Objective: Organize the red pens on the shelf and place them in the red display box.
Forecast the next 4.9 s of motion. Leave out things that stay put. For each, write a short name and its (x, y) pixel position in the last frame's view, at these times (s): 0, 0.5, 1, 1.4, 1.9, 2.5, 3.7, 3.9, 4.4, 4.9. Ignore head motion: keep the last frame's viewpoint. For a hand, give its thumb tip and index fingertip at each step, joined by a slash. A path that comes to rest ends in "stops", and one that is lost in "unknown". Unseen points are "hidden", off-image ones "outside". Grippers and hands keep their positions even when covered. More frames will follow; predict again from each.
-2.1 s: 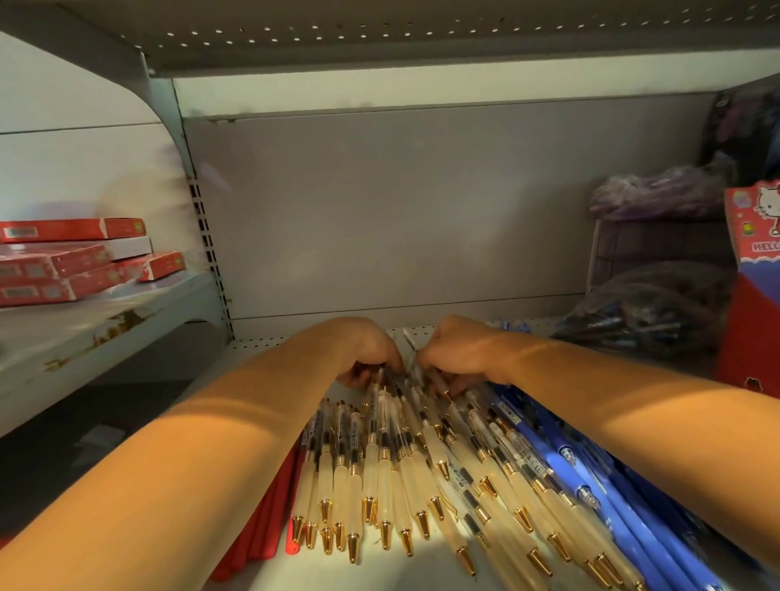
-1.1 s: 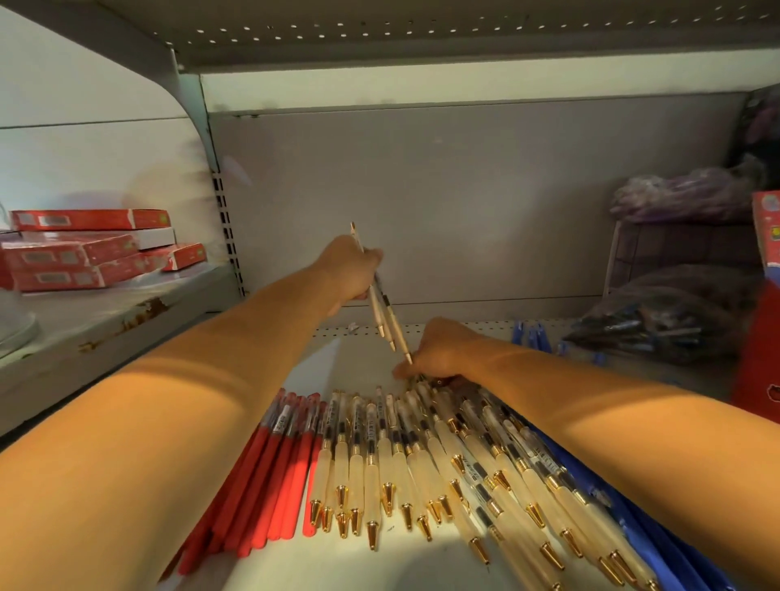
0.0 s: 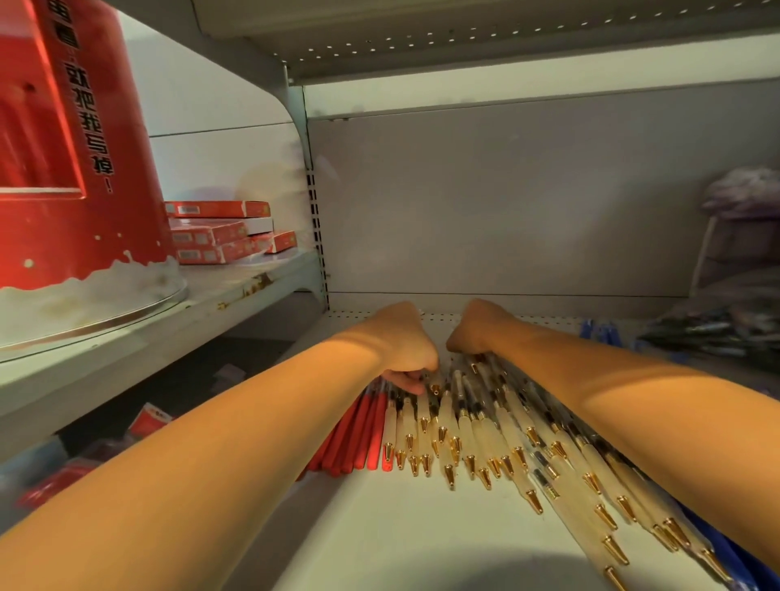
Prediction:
pile of cream gold-tipped pens: (475, 433) (475, 433) (475, 433) (475, 433) (491, 432) (489, 434) (522, 454) (521, 453) (517, 456) (502, 454)
small bunch of cream pens: (478, 372) (500, 295) (490, 403) (484, 403) hidden hidden hidden hidden hidden hidden
left hand: (432, 365)/(425, 351) (439, 373)/(432, 378) (441, 385)/(439, 387) (447, 406)/(439, 402) (470, 363)/(454, 368) (472, 334)/(467, 336) (558, 428)/(547, 414) (550, 412)/(545, 418) (545, 416)/(532, 425) (534, 423)/(512, 415)
right hand: (451, 344)/(463, 338) (490, 272)/(493, 276) (462, 376)/(463, 373) (469, 374)/(464, 364) (468, 360)/(472, 339) (457, 384)/(458, 395) (562, 423)/(595, 423) (562, 428)/(595, 422) (572, 459)/(603, 441) (558, 446)/(575, 436)

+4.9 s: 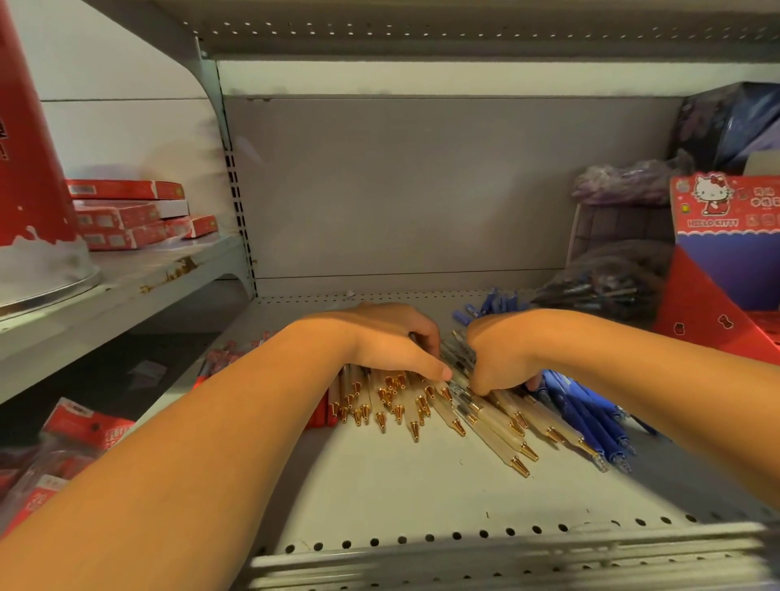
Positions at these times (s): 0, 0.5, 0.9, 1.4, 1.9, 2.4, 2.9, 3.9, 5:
pile of cream gold-tipped pens: (433, 400) (427, 399) (420, 391) (423, 393) (415, 393) (419, 387) (414, 385) stops
left hand: (457, 367)/(439, 365) (443, 361)/(434, 365) (439, 354)/(436, 358) (436, 360)/(448, 325) (439, 358)/(455, 349) (460, 337)/(432, 337) (464, 339)/(436, 328) (454, 330)/(442, 323) (458, 339)/(441, 349)
right hand: (475, 385)/(487, 374) (475, 368)/(492, 373) (433, 353)/(427, 352) (423, 349)/(427, 343) (534, 503)/(486, 415) (502, 467)/(468, 411) (511, 489)/(457, 406) (445, 418)/(451, 391) (478, 370)/(484, 372)

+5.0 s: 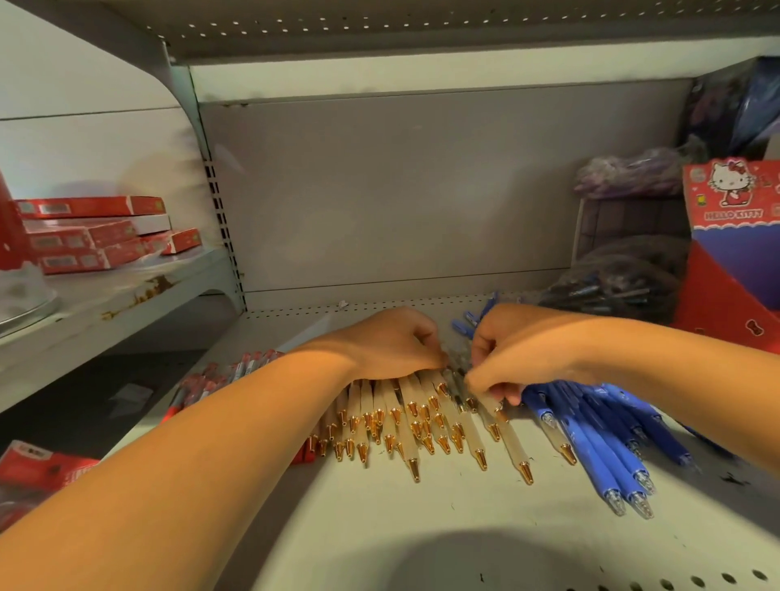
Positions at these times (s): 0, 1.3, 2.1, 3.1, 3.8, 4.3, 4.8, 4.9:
left hand: (452, 356)/(434, 367) (467, 354)/(470, 345) (487, 378)/(491, 374) (482, 378)/(476, 381) (438, 351)/(468, 374) (498, 382)/(477, 376) (477, 370)/(448, 376) (467, 369)/(442, 373)
right hand: (474, 391)/(480, 393) (481, 427)/(447, 392) (514, 401)/(494, 396) (484, 351)/(489, 348) (490, 359)/(497, 384) (527, 398)/(540, 381) (472, 374)/(477, 379) (458, 367)/(462, 371)

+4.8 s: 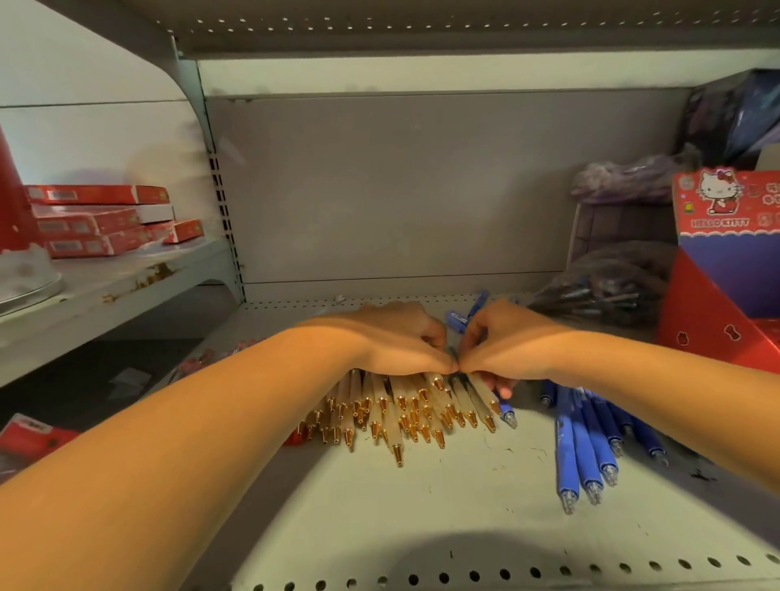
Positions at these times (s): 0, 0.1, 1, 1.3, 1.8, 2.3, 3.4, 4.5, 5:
pile of cream gold-tipped pens: (396, 400) (395, 400) (393, 400) (390, 397) (387, 397) (363, 399) (419, 401) stops
bunch of blue pens: (498, 313) (498, 313) (498, 313) (498, 313) (498, 313) (498, 313) (550, 324) (516, 321) (511, 328)
left hand: (463, 364)/(435, 369) (453, 363)/(429, 365) (442, 323)/(433, 321) (442, 330)/(414, 349) (437, 327)/(431, 331) (416, 315)/(382, 346) (489, 320)/(476, 317) (453, 293)/(452, 305) (461, 300)/(464, 304)
right hand: (458, 369)/(464, 374) (446, 361)/(450, 366) (452, 384)/(446, 382) (463, 430)/(438, 373) (425, 480)/(406, 356) (366, 453)/(373, 367) (545, 330)/(554, 339) (457, 324)/(471, 331) (467, 323)/(473, 312)

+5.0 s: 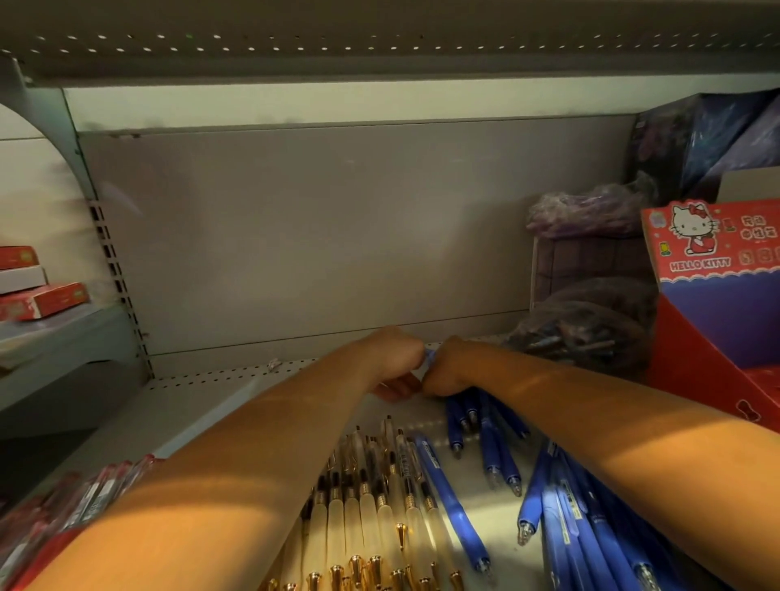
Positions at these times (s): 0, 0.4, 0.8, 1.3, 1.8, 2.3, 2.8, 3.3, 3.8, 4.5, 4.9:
bunch of blue pens: (475, 414) (473, 396) (504, 387) (614, 528) outside outside outside (642, 511) (538, 519) (608, 561) (570, 550)
left hand: (416, 361)/(419, 365) (442, 354)/(437, 360) (466, 300)/(473, 319) (458, 368)/(460, 369) (417, 359)/(403, 350) (427, 351)/(393, 328) (440, 452)/(428, 453) (457, 449)/(444, 452) (458, 428)/(437, 444) (432, 411)/(426, 394) (454, 403)/(433, 422)
right hand: (425, 388)/(432, 369) (433, 372)/(433, 366) (440, 347)/(426, 352) (469, 440)/(466, 435) (498, 466)/(493, 413) (509, 429)/(495, 409) (490, 438)/(505, 453) (469, 376)/(472, 382) (431, 365)/(427, 376) (465, 444)/(507, 447) (498, 481)/(514, 467)

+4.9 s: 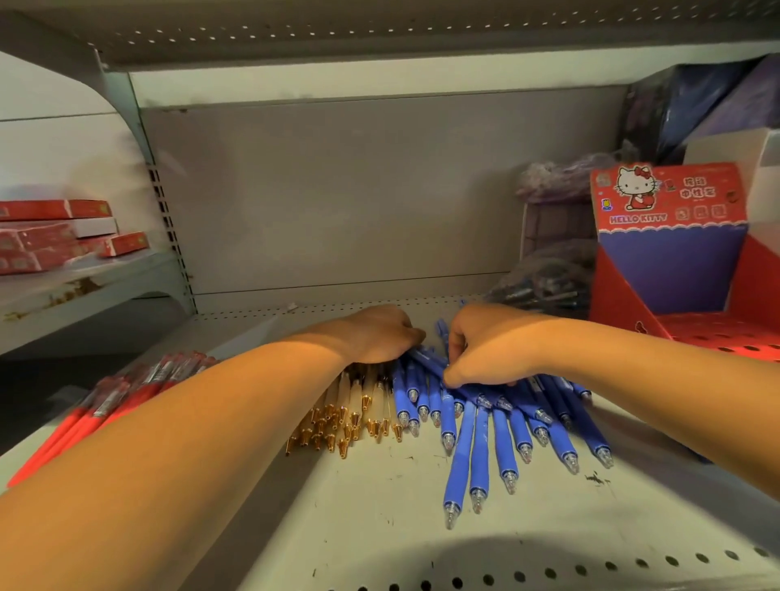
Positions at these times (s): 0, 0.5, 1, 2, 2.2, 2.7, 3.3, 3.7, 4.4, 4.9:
pile of blue pens: (506, 426) (506, 426) (506, 426) (506, 426) (506, 426) (506, 426) (508, 418) (484, 425) (464, 398) (481, 396)
bunch of blue pens: (451, 380) (451, 382) (432, 389) (428, 398) (429, 392) (432, 394) (428, 400) (425, 403) (421, 402) (429, 402)
left hand: (425, 330)/(411, 348) (436, 331)/(421, 351) (426, 325)/(423, 345) (456, 346)/(432, 355) (429, 328)/(424, 339) (441, 342)/(419, 352) (487, 357)/(458, 354) (487, 364)/(466, 345) (480, 350)/(466, 326) (488, 360)/(471, 350)
right hand: (443, 377)/(462, 373) (448, 338)/(459, 349) (426, 360)/(440, 364) (449, 318)/(453, 325) (444, 323)/(448, 326) (464, 360)/(482, 367) (459, 372)/(476, 366) (473, 545)/(483, 439) (467, 389)/(460, 370) (514, 384)/(544, 386)

